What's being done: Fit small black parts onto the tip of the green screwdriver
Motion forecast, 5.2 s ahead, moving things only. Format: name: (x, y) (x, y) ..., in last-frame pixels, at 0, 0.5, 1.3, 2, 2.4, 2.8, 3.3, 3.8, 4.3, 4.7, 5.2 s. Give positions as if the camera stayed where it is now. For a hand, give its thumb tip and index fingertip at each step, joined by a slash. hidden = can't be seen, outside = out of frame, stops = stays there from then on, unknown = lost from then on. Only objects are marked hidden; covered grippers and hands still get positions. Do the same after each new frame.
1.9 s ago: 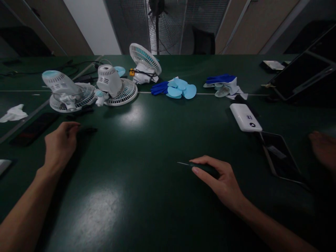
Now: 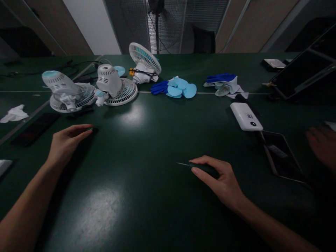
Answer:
dark green screwdriver: (204, 169) (203, 169) (195, 178) (197, 174) stops
small black plastic part: (92, 131) (95, 133) (157, 174) (161, 175) (143, 153) (95, 131) stops
left hand: (93, 132)/(90, 126) (101, 134)/(98, 127) (160, 181)/(169, 163) (160, 179)/(169, 165) (136, 160)/(145, 151) (95, 136)/(96, 127) (88, 139)/(84, 136) (81, 136)/(76, 131) (91, 136)/(89, 131) (92, 135)/(89, 131) (94, 134)/(91, 132)
right hand: (195, 169)/(189, 164) (194, 168)/(189, 164) (187, 180)/(181, 174) (188, 176)/(183, 169) stops

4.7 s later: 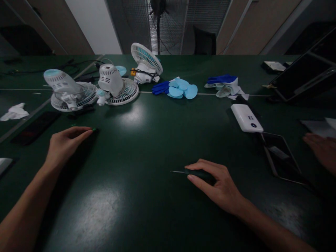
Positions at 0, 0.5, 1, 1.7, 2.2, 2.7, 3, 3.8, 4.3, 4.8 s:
dark green screwdriver: (199, 174) (199, 174) (199, 175) (199, 174) (198, 179) (198, 181) (197, 178) (200, 175) stops
small black plastic part: (94, 132) (94, 132) (104, 136) (119, 141) (158, 178) (159, 179) (159, 180) (116, 139) (90, 131) (90, 131)
right hand: (191, 176)/(185, 170) (190, 177)/(185, 170) (191, 177)/(185, 171) (190, 176)/(184, 170) (190, 180)/(184, 175) (190, 183)/(184, 178) (189, 181)/(182, 174) (192, 176)/(186, 171) stops

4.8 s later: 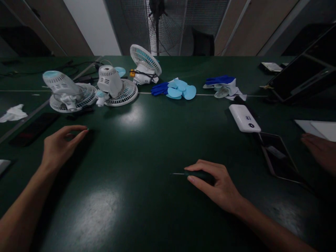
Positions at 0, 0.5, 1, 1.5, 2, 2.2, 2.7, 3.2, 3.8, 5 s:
small black plastic part: (89, 132) (89, 132) (89, 132) (89, 132) (89, 132) (89, 132) (91, 134) (158, 177) stops
left hand: (86, 134)/(84, 129) (88, 134)/(85, 128) (89, 134)/(85, 130) (89, 134)/(84, 130) (87, 135)/(83, 132) (87, 137)/(85, 132) (92, 135)/(88, 133) (164, 182)/(167, 179) (164, 183)/(169, 177) (164, 182)/(166, 178)

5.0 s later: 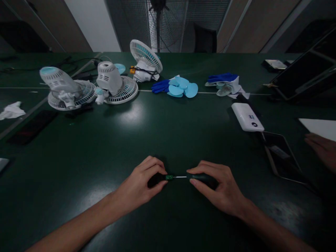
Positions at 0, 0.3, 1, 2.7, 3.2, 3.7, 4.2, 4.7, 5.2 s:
dark green screwdriver: (201, 179) (201, 179) (194, 182) hidden hidden (232, 189) (216, 161) stops
small black plastic part: (160, 178) (160, 178) (159, 179) (96, 133) stops
left hand: (165, 182)/(167, 178) (165, 182)/(167, 178) (164, 182)/(168, 178) (95, 139)/(92, 131) (86, 139)/(82, 134) (94, 136)/(92, 130) stops
right hand: (193, 179)/(188, 174) (193, 179)/(187, 174) (186, 184)/(179, 177) unknown

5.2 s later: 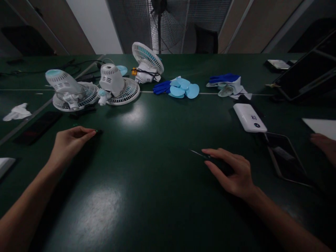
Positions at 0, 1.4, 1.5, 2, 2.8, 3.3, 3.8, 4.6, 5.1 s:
dark green screwdriver: (216, 162) (204, 179) stops
small black plastic part: (98, 133) (164, 177) (163, 177) (164, 177) (94, 133) stops
left hand: (98, 134)/(94, 131) (171, 182)/(174, 177) (170, 182)/(174, 177) (169, 181)/(174, 176) (95, 137)/(94, 130) (81, 150)/(79, 144) unknown
right hand: (208, 163)/(204, 152) (199, 181)/(192, 176) (198, 181)/(192, 176) (193, 183)/(187, 176) (197, 180)/(191, 173) stops

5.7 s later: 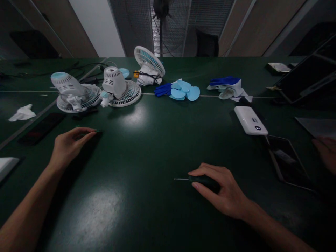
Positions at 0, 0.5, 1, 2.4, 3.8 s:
left hand: (95, 135)/(93, 132) (100, 137)/(100, 132) (105, 138)/(107, 133) (81, 134)/(76, 127) (97, 137)/(95, 132)

